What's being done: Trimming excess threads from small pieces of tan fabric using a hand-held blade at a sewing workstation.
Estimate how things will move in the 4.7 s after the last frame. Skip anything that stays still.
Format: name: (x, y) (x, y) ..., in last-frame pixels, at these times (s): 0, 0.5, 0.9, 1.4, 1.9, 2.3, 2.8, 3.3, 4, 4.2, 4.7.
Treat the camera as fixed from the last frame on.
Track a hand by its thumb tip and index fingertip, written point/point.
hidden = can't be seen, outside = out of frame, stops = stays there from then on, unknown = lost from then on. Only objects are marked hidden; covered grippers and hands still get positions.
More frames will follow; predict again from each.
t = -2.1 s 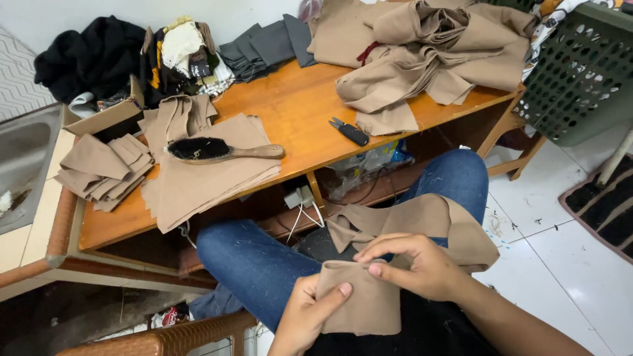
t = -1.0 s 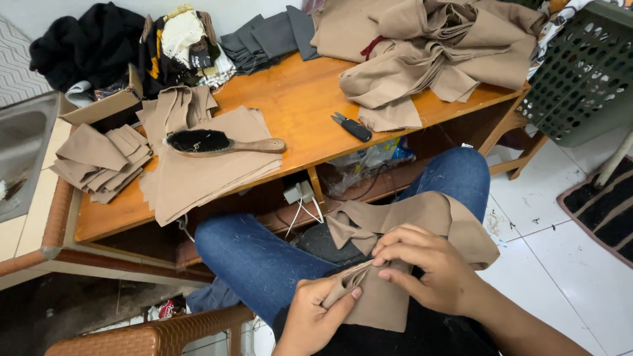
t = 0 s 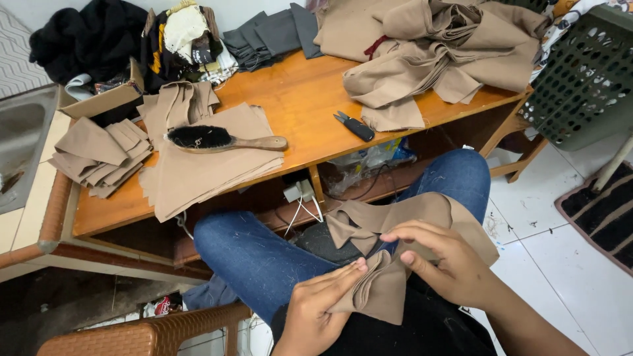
long tan fabric strip: (381, 287) (381, 285) (386, 290) (387, 299) (359, 266) (339, 254) (346, 280) (359, 270) (360, 265) (360, 262) (362, 260)
black thread snips: (355, 127) (355, 127) (355, 127) (355, 127) (339, 122) (335, 131) (380, 256) (382, 279) (362, 272) stops
left hand: (356, 290)/(364, 265) (353, 287)/(362, 263) (365, 294)/(374, 266) (371, 295)/(332, 311) (333, 260)/(338, 247) (311, 245)/(326, 240) (327, 266)/(333, 255) (346, 281)/(345, 272) (346, 276)/(348, 270) (345, 276)/(348, 267) (350, 277)/(351, 267)
right hand: (402, 253)/(383, 240) (408, 259)/(398, 264) (418, 279)/(411, 298) (398, 235)/(395, 251) (339, 136)/(344, 114) (352, 127)/(349, 130) (394, 256)/(371, 253) (389, 271)/(385, 286) (377, 263)/(380, 280) stops

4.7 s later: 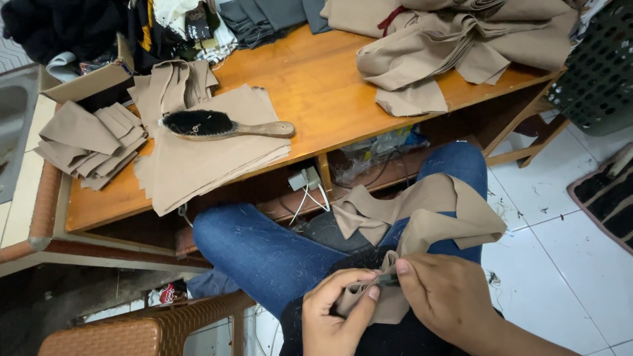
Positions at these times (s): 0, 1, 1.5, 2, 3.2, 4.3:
long tan fabric strip: (390, 267) (393, 272) (393, 273) (396, 276) (377, 270) (372, 251)
black thread snips: (391, 280) (393, 286) (394, 287) (438, 261) (427, 230) (448, 216)
left hand: (376, 287)/(377, 276) (382, 291)/(381, 277) (384, 292)/(384, 281) (378, 288)/(375, 265) (340, 268)/(345, 229) (334, 243)/(346, 223)
right hand: (402, 266)/(405, 280) (402, 266)/(395, 274) (403, 265)/(399, 275) (449, 237)/(430, 273) (390, 257)/(420, 236) (404, 207)/(408, 219)

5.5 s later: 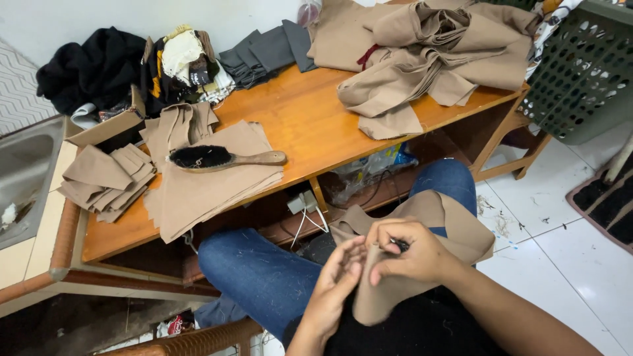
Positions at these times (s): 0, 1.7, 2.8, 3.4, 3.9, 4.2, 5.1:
long tan fabric strip: (388, 285) (434, 245) (360, 282) (362, 265) (361, 268) (394, 248) (355, 281)
black thread snips: (398, 244) hidden hidden (425, 224) (338, 136) (354, 136) (354, 136)
left hand: (364, 273)/(368, 243) (303, 278)/(309, 259) (281, 297)/(288, 269) (282, 281)/(283, 261) (285, 278)/(278, 251) (288, 267)/(298, 253) (309, 264)/(324, 268)

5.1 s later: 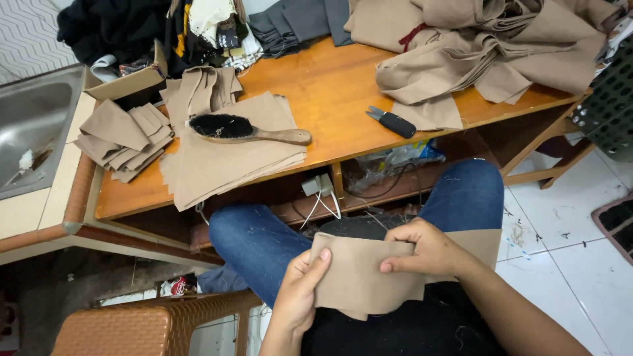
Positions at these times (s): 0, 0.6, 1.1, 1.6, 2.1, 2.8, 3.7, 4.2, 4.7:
long tan fabric strip: (374, 277) (377, 281) (388, 273) (398, 265) (370, 280) (376, 298) (373, 287) (362, 256) (362, 256)
left hand: (328, 252)/(343, 258) (320, 240)/(332, 253) (397, 283)/(370, 230) (341, 259)/(352, 235) (306, 272)/(323, 236) (351, 281)/(362, 254) (304, 286)/(319, 271) (298, 259)/(314, 250) (301, 257)/(316, 246)
right hand: (378, 268)/(387, 263) (377, 276)/(410, 269) (371, 262)/(406, 261) (409, 264)/(423, 256) (384, 260)/(382, 248) (356, 298)/(363, 269) (408, 263)/(442, 259) (349, 320)/(354, 283) (358, 286)/(358, 283)

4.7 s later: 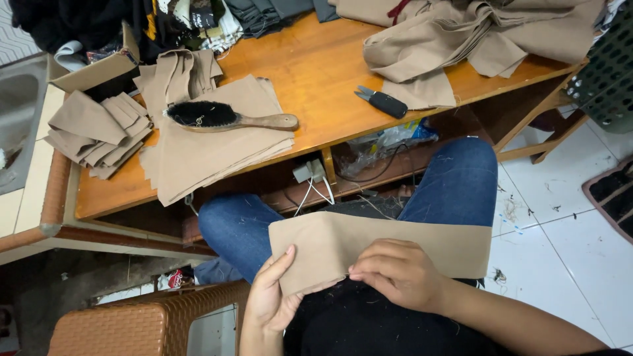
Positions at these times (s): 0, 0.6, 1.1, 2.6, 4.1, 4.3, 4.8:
long tan fabric strip: (356, 245) (354, 249) (335, 240) (335, 240) (335, 240) (335, 240) (352, 251)
black thread snips: (383, 102) (383, 102) (379, 99) (313, 268) (316, 257) (338, 230) (364, 109)
left hand: (294, 248)/(309, 235) (274, 248)/(254, 225) (260, 256)/(254, 256) (293, 285)/(303, 291) (254, 319)/(242, 309) (236, 283)/(233, 290) (264, 251)/(252, 247)
right hand: (353, 276)/(353, 273) (360, 194)/(354, 174) (377, 106)/(381, 86) (313, 278)/(324, 265) (308, 264)/(317, 259) (324, 234)/(325, 234) (367, 118)/(362, 102)

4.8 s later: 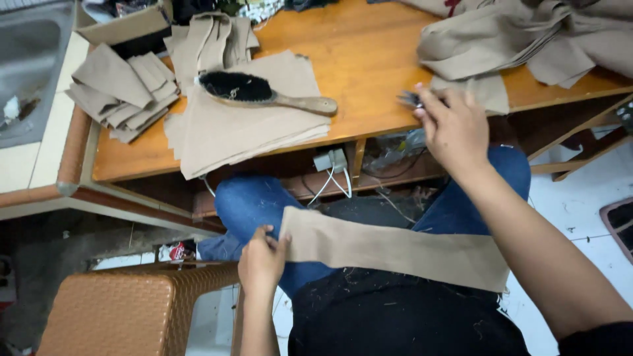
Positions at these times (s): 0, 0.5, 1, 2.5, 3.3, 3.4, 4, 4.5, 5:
long tan fabric strip: (391, 249) (378, 254) (380, 281) (439, 268) (425, 234) (426, 238) (441, 258) (443, 255) (450, 257)
black thread snips: (415, 100) (429, 101) stops
left hand: (286, 236)/(273, 229) (289, 249)/(297, 237) (319, 263)/(327, 247) (397, 248)/(401, 256) (343, 198)/(360, 187) (349, 201)/(368, 192) (417, 242)/(416, 216) (413, 228)/(420, 218) (395, 221)/(402, 219)
right hand: (420, 110)/(419, 91) (370, 220)/(359, 190) (381, 265)/(382, 265) (408, 255)/(405, 217) (433, 226)/(436, 224) (429, 227)/(433, 225) (429, 223)/(421, 220) (419, 229)/(419, 202) (444, 254)/(457, 253)

